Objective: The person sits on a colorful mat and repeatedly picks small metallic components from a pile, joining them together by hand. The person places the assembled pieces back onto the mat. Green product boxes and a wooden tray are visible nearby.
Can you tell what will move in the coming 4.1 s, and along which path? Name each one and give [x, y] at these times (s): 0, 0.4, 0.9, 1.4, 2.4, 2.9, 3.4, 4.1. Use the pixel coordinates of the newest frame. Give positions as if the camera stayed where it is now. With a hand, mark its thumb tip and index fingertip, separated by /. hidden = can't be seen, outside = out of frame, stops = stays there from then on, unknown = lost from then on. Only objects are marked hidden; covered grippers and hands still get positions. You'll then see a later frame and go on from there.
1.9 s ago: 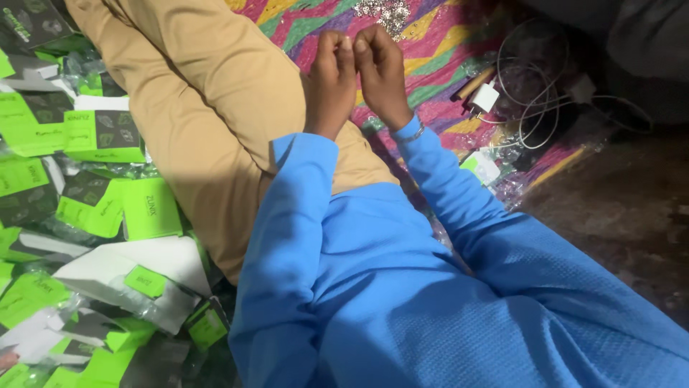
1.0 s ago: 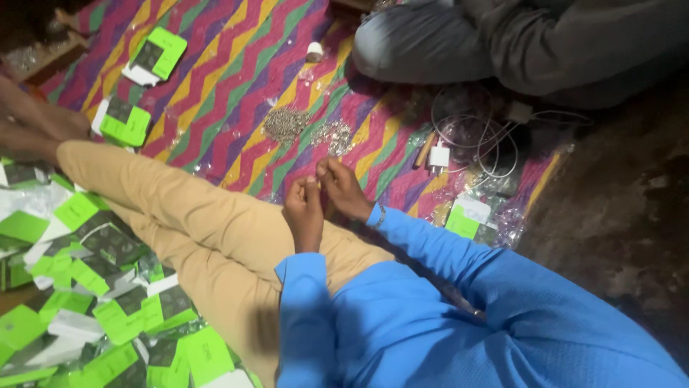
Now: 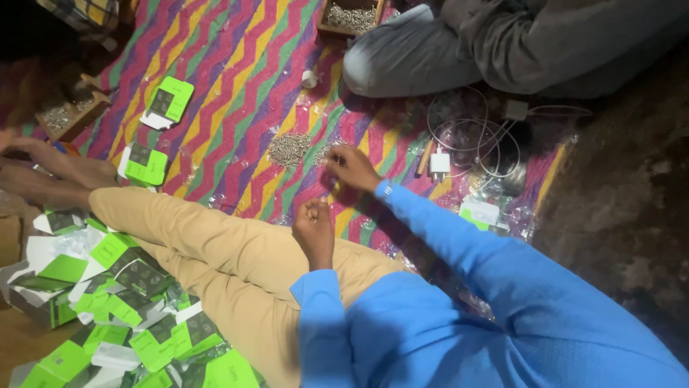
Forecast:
small silver screw: [312, 211] [330, 203] [318, 209] [307, 214] [303, 209] [325, 191] [322, 196] hidden
left hand: [323, 200]/[323, 204] [331, 199]/[331, 197] [314, 200]/[313, 194] [306, 209]/[303, 197] [306, 211]/[296, 197] [321, 197]/[325, 193] [321, 197]/[333, 196] [330, 196]/[334, 195]
right hand: [326, 163]/[328, 163] [330, 191]/[337, 204] [316, 151]/[319, 159] [316, 215]/[307, 201] [315, 215]/[306, 208] [330, 188]/[329, 184] [326, 198]/[320, 194] [336, 198]/[333, 191]

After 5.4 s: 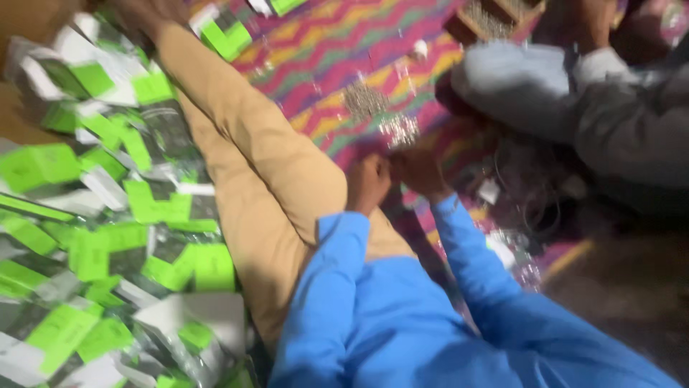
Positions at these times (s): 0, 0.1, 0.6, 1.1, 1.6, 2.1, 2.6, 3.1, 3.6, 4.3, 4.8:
left hand: [388, 160]/[383, 167] [386, 158]/[383, 162] [383, 152]/[382, 158] [385, 153]/[387, 162] [379, 148]/[383, 166] [378, 152]/[378, 166] [382, 150]/[382, 161] [386, 152]/[384, 168] [385, 155]/[385, 161] [383, 151]/[385, 153] [371, 153]/[374, 145]
right hand: [393, 162]/[391, 158] [393, 159]/[390, 158] [389, 151]/[390, 159] [392, 156]/[391, 165] [388, 159]/[387, 167] [385, 161]/[383, 166] [386, 166]/[385, 169] [395, 165]/[395, 164] [405, 128]/[405, 127] [404, 187]/[407, 191] [398, 133]/[398, 131]

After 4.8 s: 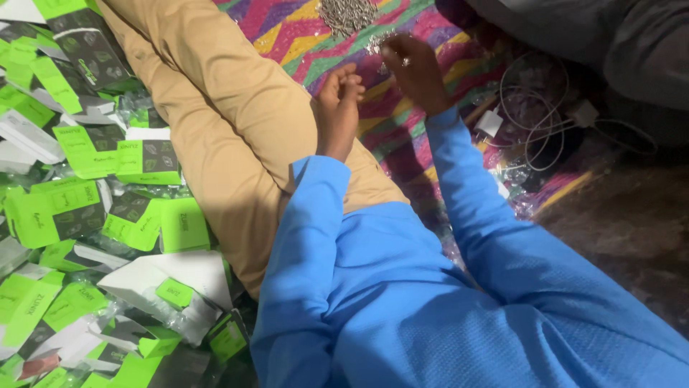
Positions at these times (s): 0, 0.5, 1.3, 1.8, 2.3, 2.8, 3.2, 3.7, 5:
small shiny metal connector: hidden [374, 87] [350, 89] [351, 85] [372, 93] [375, 101] [377, 95] [375, 92] [387, 87]
left hand: [352, 78]/[356, 68] [350, 84]/[349, 61] [344, 88]/[341, 63] [347, 89]/[356, 87] [365, 90]/[367, 95] [370, 96]/[365, 97] [368, 97]/[365, 97] [372, 96]/[369, 101] [384, 92]/[382, 91]
right hand: [384, 51]/[384, 48] [378, 91]/[376, 82] [353, 97]/[352, 84] [355, 86]/[356, 81] [373, 98]/[373, 88] [381, 96]/[379, 88] [385, 86]/[381, 87] [378, 90]/[378, 99] [394, 80]/[381, 92]

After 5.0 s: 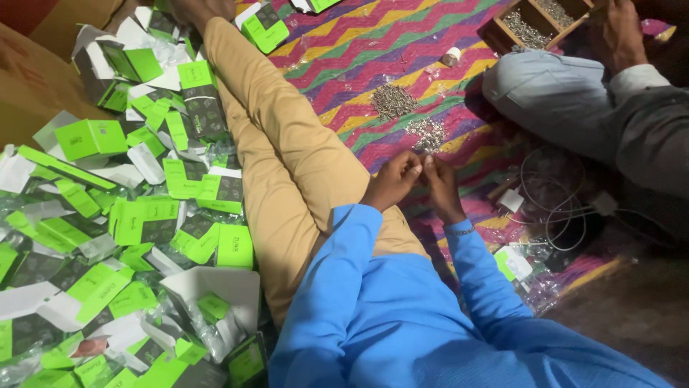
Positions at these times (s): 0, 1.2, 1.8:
small shiny metal connector: [422, 163] [422, 168] [414, 185]
right hand: [428, 158]/[416, 166] [421, 170]/[423, 182] [413, 186]/[408, 194]

